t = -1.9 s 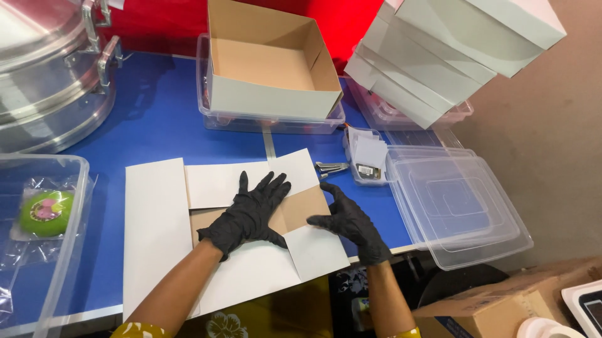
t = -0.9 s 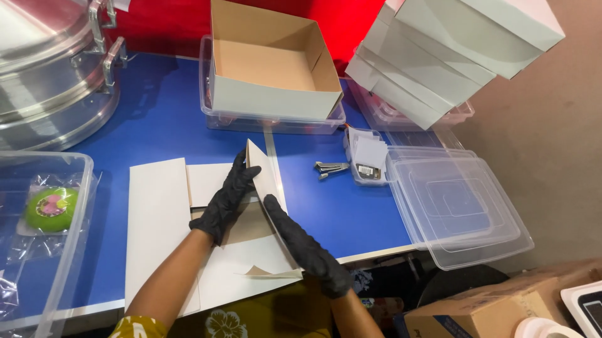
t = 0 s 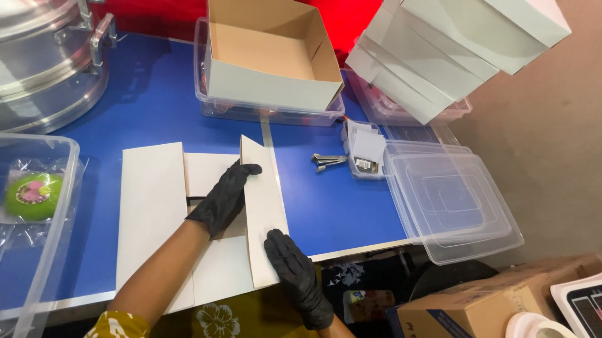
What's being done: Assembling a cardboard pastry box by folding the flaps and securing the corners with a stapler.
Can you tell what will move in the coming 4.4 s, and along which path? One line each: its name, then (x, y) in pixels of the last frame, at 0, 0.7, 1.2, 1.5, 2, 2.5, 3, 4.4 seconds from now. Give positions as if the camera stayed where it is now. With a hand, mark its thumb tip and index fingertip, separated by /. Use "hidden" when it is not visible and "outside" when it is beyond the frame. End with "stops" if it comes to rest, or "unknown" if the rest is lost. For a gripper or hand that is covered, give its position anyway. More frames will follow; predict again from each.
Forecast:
white and brown cardboard pastry box: (205, 223) (205, 223) (202, 223) (203, 225) (201, 229) (204, 228) (201, 225) (234, 222)
left hand: (251, 176)/(257, 170) (247, 172)/(234, 135) (283, 192)/(258, 152) (279, 189)/(271, 157) (269, 182)/(268, 157) (258, 164)/(257, 142) (271, 177)/(271, 153) (234, 202)/(234, 156)
right hand: (275, 264)/(267, 244) (279, 261)/(263, 244) (236, 308)/(249, 250) (241, 316)/(248, 252) (242, 254)/(263, 211) (240, 197)/(246, 162) (237, 250)/(253, 204) (316, 224)/(340, 193)

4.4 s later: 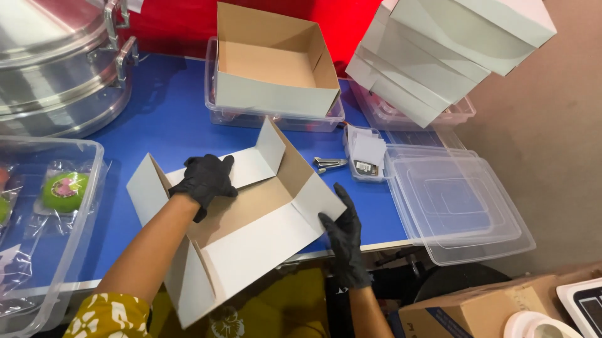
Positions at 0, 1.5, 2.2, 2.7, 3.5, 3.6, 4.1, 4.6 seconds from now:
white and brown cardboard pastry box: (240, 214) (215, 249) (222, 239) (236, 241) (239, 254) (238, 253) (235, 244) (261, 240)
left hand: (242, 197)/(242, 155) (242, 176)/(226, 160) (252, 146)/(242, 136) (241, 139)/(235, 131) (268, 131)/(265, 125) (257, 128)/(257, 122) (216, 126)/(219, 115) (205, 142)/(203, 131)
right hand: (315, 214)/(338, 185) (254, 166)/(265, 140) (233, 220)/(248, 174) (292, 201)/(287, 174) (266, 173)/(263, 159) (266, 165)/(260, 150) (242, 153)/(225, 141) (234, 164)/(223, 155)

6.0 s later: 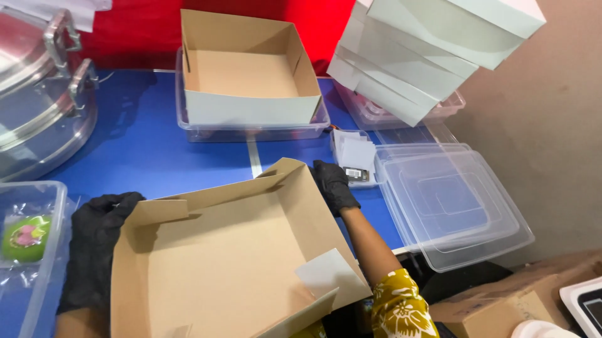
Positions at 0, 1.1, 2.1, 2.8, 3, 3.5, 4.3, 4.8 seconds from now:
white and brown cardboard pastry box: (230, 258) (256, 269) (260, 262) (258, 257) (259, 253) (254, 249) (261, 251) (261, 253)
small metal stapler: (323, 169) (234, 176) (213, 183) (250, 152) (236, 153) (229, 160) (233, 157) (224, 157)
left hand: (137, 198)/(126, 199) (179, 190)/(173, 184) (196, 174)/(193, 171) stops
right hand: (307, 170)/(313, 161) (229, 199)/(226, 175) (228, 179)/(225, 177) (239, 155)/(235, 143) (218, 154)/(217, 152) (203, 178)/(208, 172) (211, 174)/(216, 170) (207, 174)/(209, 166)

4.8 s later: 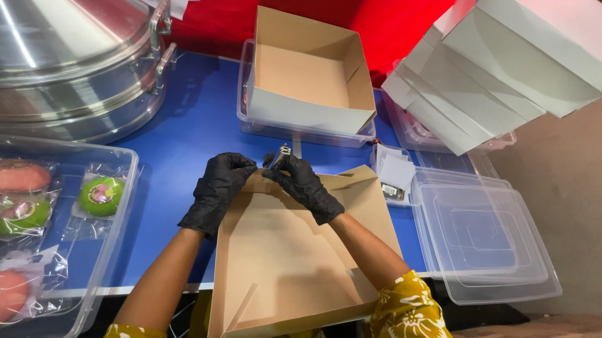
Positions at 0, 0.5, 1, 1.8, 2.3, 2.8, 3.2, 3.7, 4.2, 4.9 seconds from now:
white and brown cardboard pastry box: (299, 253) (297, 254) (297, 253) (297, 255) (297, 253) (278, 238) (278, 240) stops
small metal stapler: (280, 157) (278, 155) (279, 157) (279, 158) (290, 154) (363, 136) (352, 146) (322, 152) (314, 164) (363, 137)
left hand: (254, 166)/(253, 163) (275, 185)/(269, 146) (284, 177)/(277, 152) (273, 183)/(269, 155) (262, 181)/(256, 164) (267, 167)/(267, 152) (266, 112)/(269, 112) (292, 167)/(292, 161) (296, 167)/(301, 151) (299, 168)/(295, 166)
right hand: (265, 172)/(268, 165) (261, 171)/(269, 168) (265, 172)/(269, 168) (267, 170)/(273, 173) (269, 169)/(271, 158) (349, 146)/(357, 138) (345, 157)/(349, 155) (319, 162)/(322, 155) (318, 171)/(317, 161) (345, 139)/(348, 140)

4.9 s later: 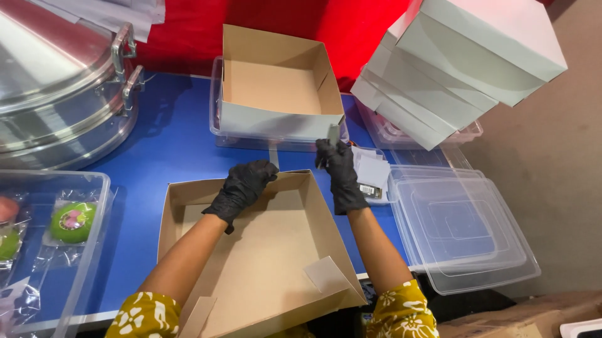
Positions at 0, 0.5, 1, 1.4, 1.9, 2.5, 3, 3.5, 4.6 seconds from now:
small metal stapler: (332, 139) (317, 149) (294, 167) (293, 174) (290, 171) (333, 137) (293, 168) (338, 141) (305, 166)
left hand: (275, 175)/(272, 174) (266, 177)/(287, 166) (278, 174)/(276, 173) (276, 174)/(272, 175) (267, 173)/(271, 170) (268, 176)/(271, 174) (271, 176)/(274, 168) (273, 177)/(273, 174) (273, 178)/(274, 176)
right hand: (315, 143)/(319, 144) (303, 172)/(309, 150) (304, 174)/(303, 164) (304, 174)/(302, 166) (299, 176)/(299, 166) (314, 146)/(316, 149) (291, 172)/(301, 166) (316, 147)/(319, 147) (287, 180)/(291, 172)

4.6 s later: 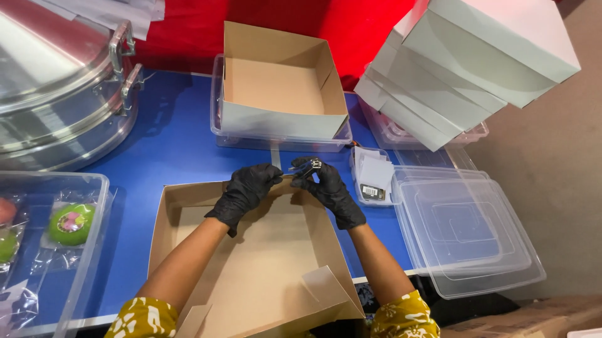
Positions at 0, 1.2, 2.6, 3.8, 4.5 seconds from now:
small metal stapler: (308, 168) (302, 165) (304, 185) (331, 162) (314, 169)
right hand: (290, 183)/(294, 174) (285, 181)/(289, 174) (308, 183)/(309, 177) (346, 142)/(324, 147) (301, 180)/(303, 167)

